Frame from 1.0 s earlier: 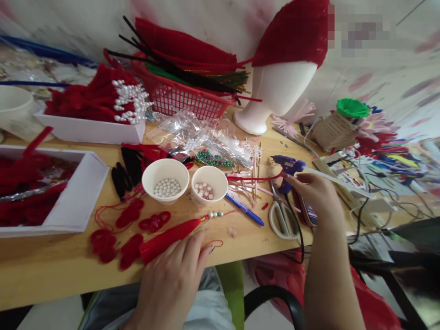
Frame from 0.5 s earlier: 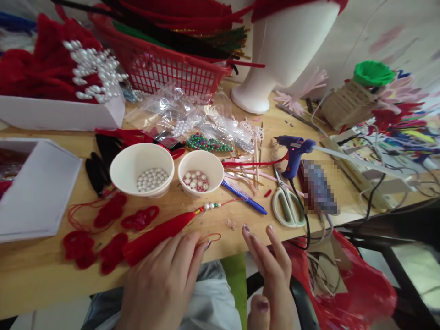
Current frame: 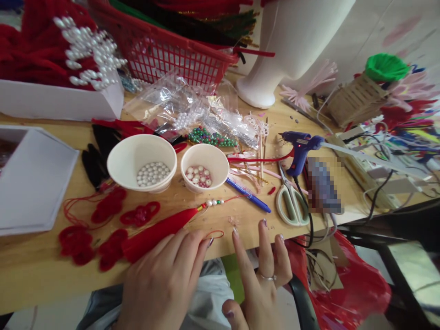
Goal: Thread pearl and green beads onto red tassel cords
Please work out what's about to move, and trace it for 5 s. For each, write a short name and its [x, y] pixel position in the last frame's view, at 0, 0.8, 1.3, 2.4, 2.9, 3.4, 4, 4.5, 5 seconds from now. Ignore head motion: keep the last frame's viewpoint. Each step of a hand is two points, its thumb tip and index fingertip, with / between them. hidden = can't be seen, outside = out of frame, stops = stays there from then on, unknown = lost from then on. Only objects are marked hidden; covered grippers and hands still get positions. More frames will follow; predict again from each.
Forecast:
right hand: [223, 307]/[240, 237] [202, 295]/[227, 229] [274, 254]/[276, 259] [286, 233]/[269, 249] [276, 232]/[271, 222] [277, 266]/[310, 237] [216, 283]/[245, 230] [209, 289]/[241, 238] [214, 278]/[239, 237]

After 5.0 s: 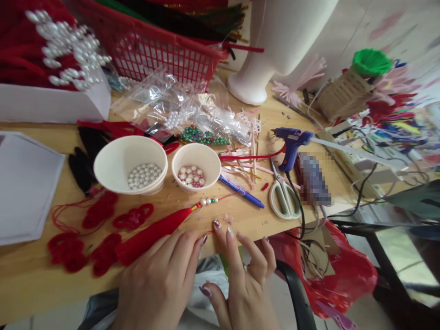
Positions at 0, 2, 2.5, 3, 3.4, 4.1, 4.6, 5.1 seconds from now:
red tassel in clear plastic sleeve: [208, 232] hidden hidden outside outside [204, 255] [194, 266] hidden
right hand: [211, 274]/[233, 234] [310, 246]/[304, 229] [306, 235]/[290, 263] [290, 225]/[268, 228] [282, 242]/[267, 222] [188, 307]/[205, 286] [192, 275]/[190, 273] [188, 256]/[176, 260]

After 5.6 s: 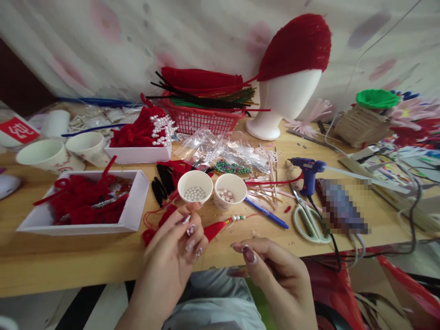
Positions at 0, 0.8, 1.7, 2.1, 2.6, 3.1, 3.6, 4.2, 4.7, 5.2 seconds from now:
white pearl bead: hidden [201, 238] [205, 243] [207, 247] [200, 243] [194, 239] [190, 240] [194, 241] [194, 243] [193, 247]
left hand: [197, 213]/[197, 210] [201, 221]/[205, 232] [201, 229]/[204, 242] [204, 233]/[207, 246] [205, 233]/[207, 247] [190, 225]/[197, 228] [185, 226]/[188, 229] [194, 230]/[198, 232] [193, 235]/[191, 226] [190, 239]/[188, 232]
right hand: [244, 248]/[235, 254] [215, 253]/[206, 263] [216, 254]/[211, 272] [216, 256]/[213, 277] [216, 256]/[211, 272] [213, 260]/[203, 260] [206, 263]/[196, 274] [203, 258]/[195, 267] [205, 260]/[193, 259] [202, 261]/[194, 264]

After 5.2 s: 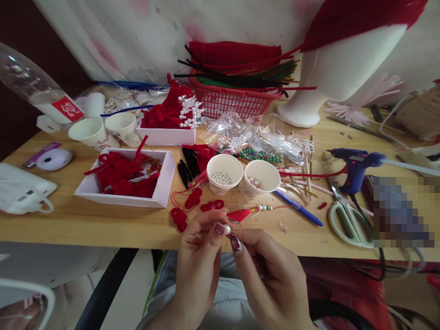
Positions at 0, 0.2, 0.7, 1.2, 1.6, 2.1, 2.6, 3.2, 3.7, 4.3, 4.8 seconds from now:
red tassel in clear plastic sleeve: hidden hidden [227, 223] [242, 218] [240, 225] [235, 206] [228, 211] [228, 212] [224, 209] stops
white pearl bead: [227, 229] [228, 231] [230, 215] [228, 214] [221, 211] [185, 207] [160, 214] [187, 210] [186, 208] [191, 210] [196, 212]
left hand: [226, 222]/[220, 214] [226, 227]/[227, 225] [220, 214]/[234, 208] [236, 210]/[225, 206] [231, 211]/[214, 210] [191, 206]/[178, 203] [171, 214]/[159, 211] [193, 210]/[185, 207] [189, 210]/[188, 205] [191, 209]/[190, 205] [198, 213]/[194, 206]
right hand: [234, 245]/[227, 246] [234, 244]/[228, 250] [263, 215]/[254, 225] [262, 220]/[248, 217] [254, 224]/[242, 213] [290, 252]/[292, 249] [314, 233]/[307, 258] [264, 219]/[259, 226] [207, 226]/[199, 231] [205, 223]/[202, 235] [208, 221]/[203, 232]

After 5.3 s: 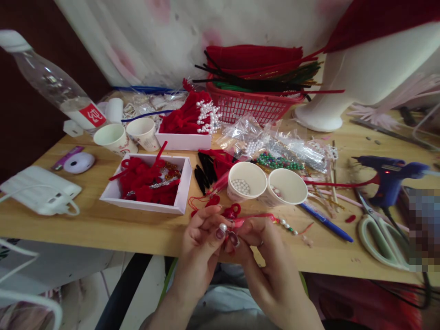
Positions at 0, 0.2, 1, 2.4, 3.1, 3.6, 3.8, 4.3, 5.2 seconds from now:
red tassel in clear plastic sleeve: [252, 219] [249, 219] [249, 223] [250, 223] [251, 223] [252, 221] [252, 221] [252, 222] [262, 220]
white pearl bead: [223, 227] [228, 233] [219, 225] [218, 231] [219, 232] [220, 230] [221, 230] [228, 237] hidden
left hand: [228, 228]/[217, 209] [231, 232]/[220, 212] [222, 224]/[216, 220] [222, 231]/[216, 229] [224, 233]/[217, 231] [224, 232]/[217, 230] [224, 232]/[218, 232] [236, 242]/[221, 213] [249, 217]/[247, 228]
right hand: [239, 243]/[235, 239] [242, 241]/[238, 241] [240, 254]/[247, 261] [236, 260]/[247, 266] [237, 260]/[250, 267] [237, 260]/[250, 266] [237, 259]/[251, 265] [242, 262]/[253, 268] [302, 248]/[294, 253]

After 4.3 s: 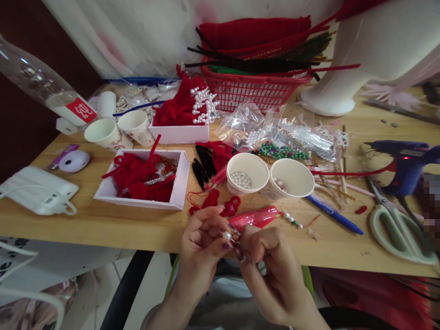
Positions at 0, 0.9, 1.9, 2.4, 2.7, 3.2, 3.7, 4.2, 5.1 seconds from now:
red tassel in clear plastic sleeve: [253, 218] [264, 216] hidden hidden hidden [307, 271] [403, 265] hidden [314, 281]
left hand: [235, 240]/[219, 210] [248, 215]/[245, 228] unknown
right hand: [242, 259]/[254, 268] [309, 244]/[300, 249] [385, 195]/[364, 190] unknown

